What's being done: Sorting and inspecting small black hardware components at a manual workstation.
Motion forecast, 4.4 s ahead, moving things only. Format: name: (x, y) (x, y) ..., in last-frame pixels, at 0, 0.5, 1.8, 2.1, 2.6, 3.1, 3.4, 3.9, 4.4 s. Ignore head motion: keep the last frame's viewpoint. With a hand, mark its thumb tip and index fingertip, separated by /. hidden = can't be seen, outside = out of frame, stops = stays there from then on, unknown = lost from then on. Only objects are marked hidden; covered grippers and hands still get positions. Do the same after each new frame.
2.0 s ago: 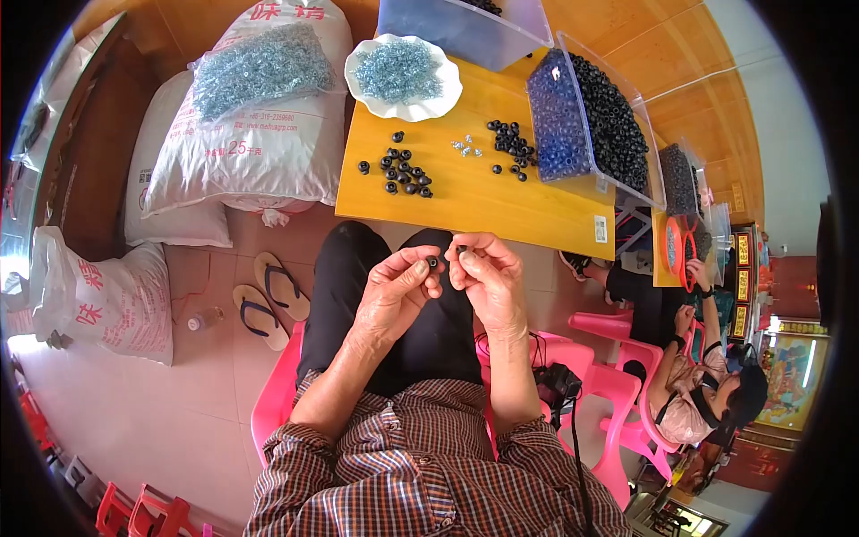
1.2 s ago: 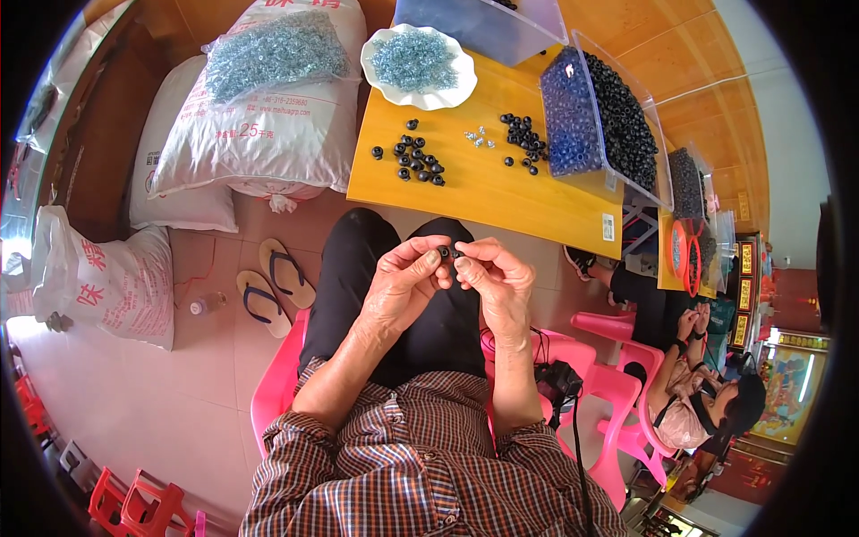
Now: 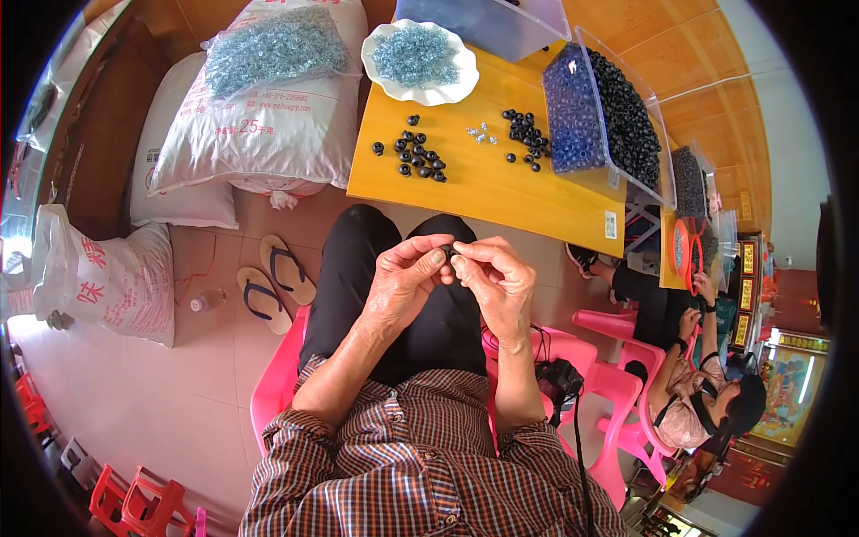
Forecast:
round black bead: (448, 251) (447, 251) (453, 265) (450, 263) (452, 261) (453, 263) (453, 267) (456, 277) (459, 266)
left hand: (433, 254)/(444, 238) (438, 257)/(445, 240) (440, 269)/(453, 252) (440, 269)/(449, 250) (443, 268)/(450, 252) (440, 267)/(450, 250) (442, 270)/(452, 255) (449, 284)/(458, 268) (445, 264)/(459, 256)
right hand: (462, 261)/(460, 246) (460, 263)/(456, 249) (468, 267)/(467, 261) (465, 266)/(466, 260) (460, 263)/(462, 265) (470, 265)/(466, 263) (467, 266)/(467, 271) (468, 275)/(474, 283) (479, 260)/(474, 260)

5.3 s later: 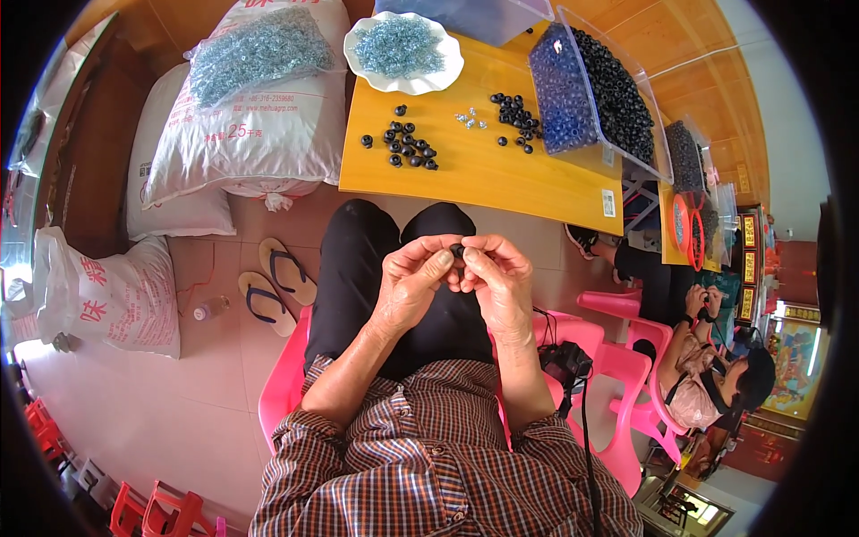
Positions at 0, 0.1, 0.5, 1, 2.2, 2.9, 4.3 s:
round black bead: (456, 250) (458, 251) (459, 256) (456, 255) (451, 253) (451, 256) (467, 271)
left hand: (443, 253)/(456, 241) (445, 254)/(457, 240) (447, 257)/(458, 245) (447, 257)/(461, 244) (439, 252)/(454, 242) (446, 261)/(458, 250) (465, 282)/(471, 264)
right hand: (471, 251)/(467, 242) (472, 251)/(468, 242) (472, 255)/(474, 247) (468, 256)/(472, 242) (468, 260)/(458, 252) (462, 257)/(462, 257) (480, 277)/(480, 274)

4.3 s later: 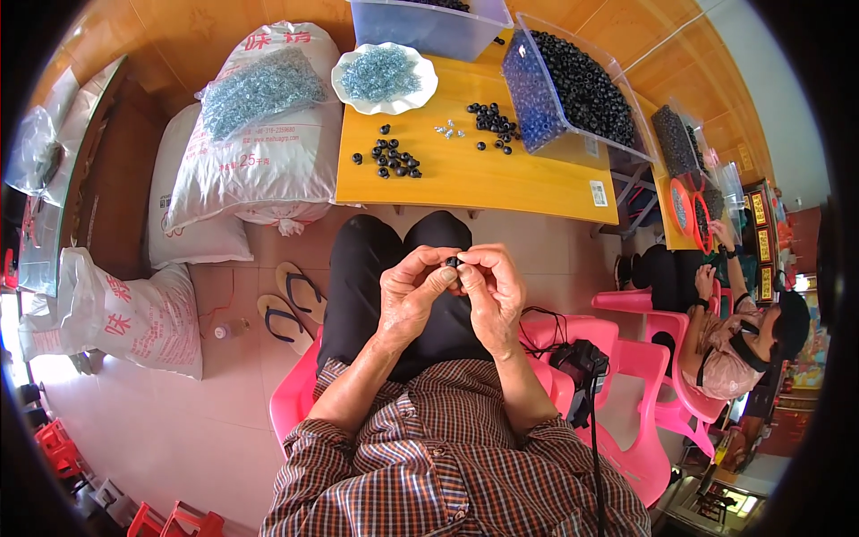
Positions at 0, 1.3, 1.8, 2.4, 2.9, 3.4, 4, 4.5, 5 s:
round black bead: (452, 262) (374, 223) hidden hidden hidden hidden hidden (449, 248) (449, 241)
handful of black beads: (392, 158) (383, 158) (381, 157) hidden hidden (391, 228) (402, 242) (435, 120) hidden
left hand: (451, 272)/(456, 255) (360, 209)/(379, 205) (368, 207)/(385, 196) (375, 194)/(396, 181) (382, 204)/(395, 199) (386, 209)/(399, 205) (387, 217)/(403, 220) (421, 94)/(447, 93) outside
right hand: (464, 266)/(464, 262) (366, 162)/(389, 127) (355, 156)/(380, 132) (375, 174)/(383, 163) (383, 207)/(388, 202) (408, 222)/(411, 222) (448, 232)/(451, 235) (433, 238)/(440, 240) (423, 235)/(432, 239)

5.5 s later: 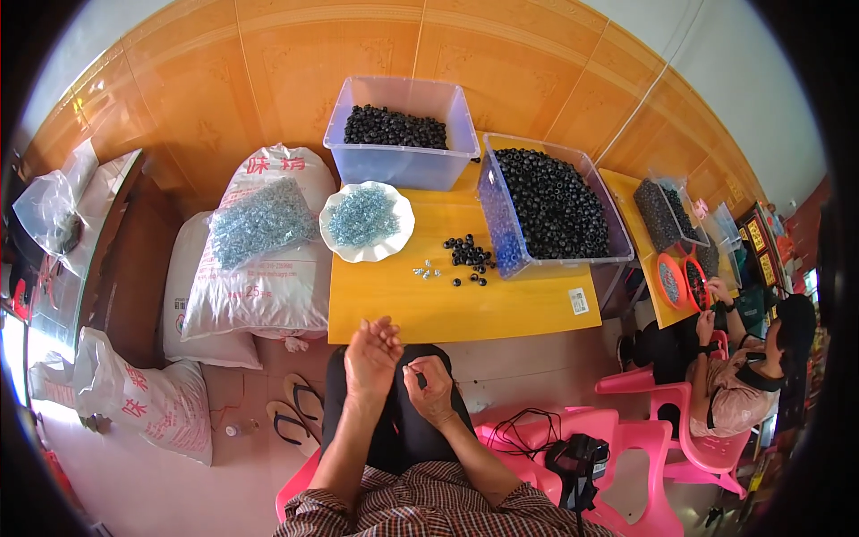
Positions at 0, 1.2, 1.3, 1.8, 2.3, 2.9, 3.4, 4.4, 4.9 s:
round black bead: (420, 380) (484, 277) (479, 276) (479, 276) (474, 280) stops
round black bead: (455, 282) (455, 282) (455, 282) (455, 282) (455, 282) (455, 283) (426, 324) (408, 349) (416, 354)
left hand: (359, 321)/(384, 319) (392, 352)/(412, 353) (391, 352)/(409, 352) (390, 351)/(407, 352) (390, 352)/(406, 353) (400, 358)/(414, 358) (409, 342)/(414, 327) (402, 351)/(412, 342) (408, 356)/(418, 345)
right hand: (410, 369)/(417, 370) (481, 278)/(485, 271) (475, 276)/(481, 268) (474, 277)/(481, 268) (472, 284)/(474, 274) (462, 290)/(461, 280) (432, 331)/(433, 317) (422, 361)/(426, 330) (426, 362)/(424, 347)

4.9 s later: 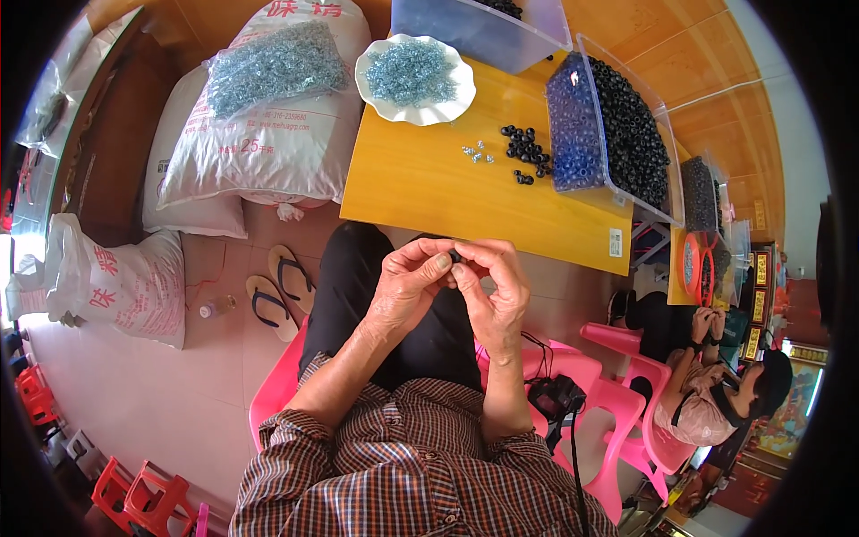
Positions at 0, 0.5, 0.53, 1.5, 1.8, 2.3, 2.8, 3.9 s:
round black bead: (454, 256) (468, 257) (471, 256) (473, 219) (450, 244) (444, 252) (438, 251) (445, 240)
left hand: (438, 255)/(452, 244) (442, 258)/(459, 247) (441, 256)/(458, 247) (431, 248)/(442, 239) (433, 248)/(442, 231) (428, 249)/(438, 239) (423, 248)/(439, 242) (430, 242)/(430, 221)
right hand: (460, 267)/(463, 248) (472, 268)/(476, 249) (474, 267)/(478, 247) (473, 229)/(478, 214) (456, 251)/(461, 236) (448, 257)/(447, 243) (449, 260)/(451, 247) (454, 252)/(460, 252)

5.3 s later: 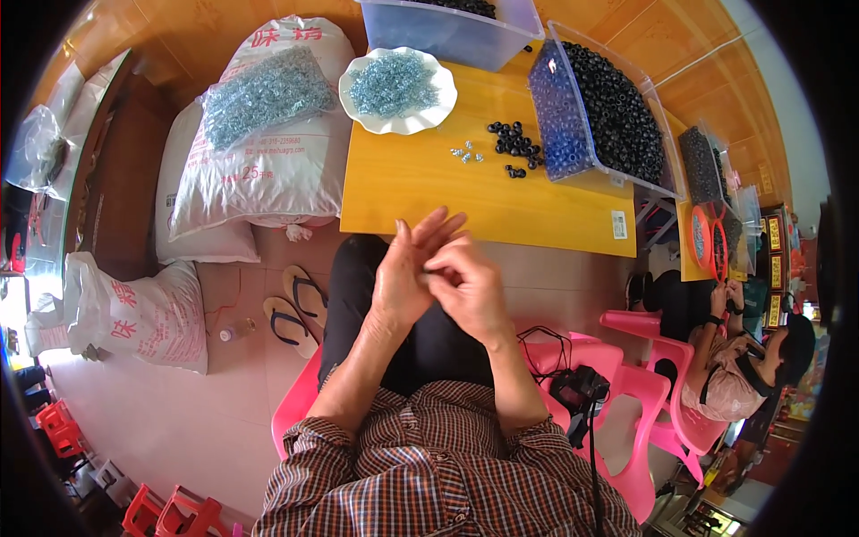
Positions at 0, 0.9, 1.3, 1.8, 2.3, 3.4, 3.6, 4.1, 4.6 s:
left hand: (396, 222)/(445, 214) (437, 268)/(441, 257) (433, 271)/(435, 260) (433, 270)/(431, 264) (430, 270)/(428, 262) (428, 272)/(430, 263) (429, 272)/(429, 263) (428, 272)/(427, 263) (431, 268)/(432, 258)
right hand: (435, 271)/(442, 260) (459, 268)/(461, 257) (455, 270)/(457, 260) (455, 271)/(456, 260) (454, 271)/(455, 260) (449, 271)/(450, 258) (449, 270)/(449, 255) (448, 270)/(448, 256) (453, 265)/(452, 253)

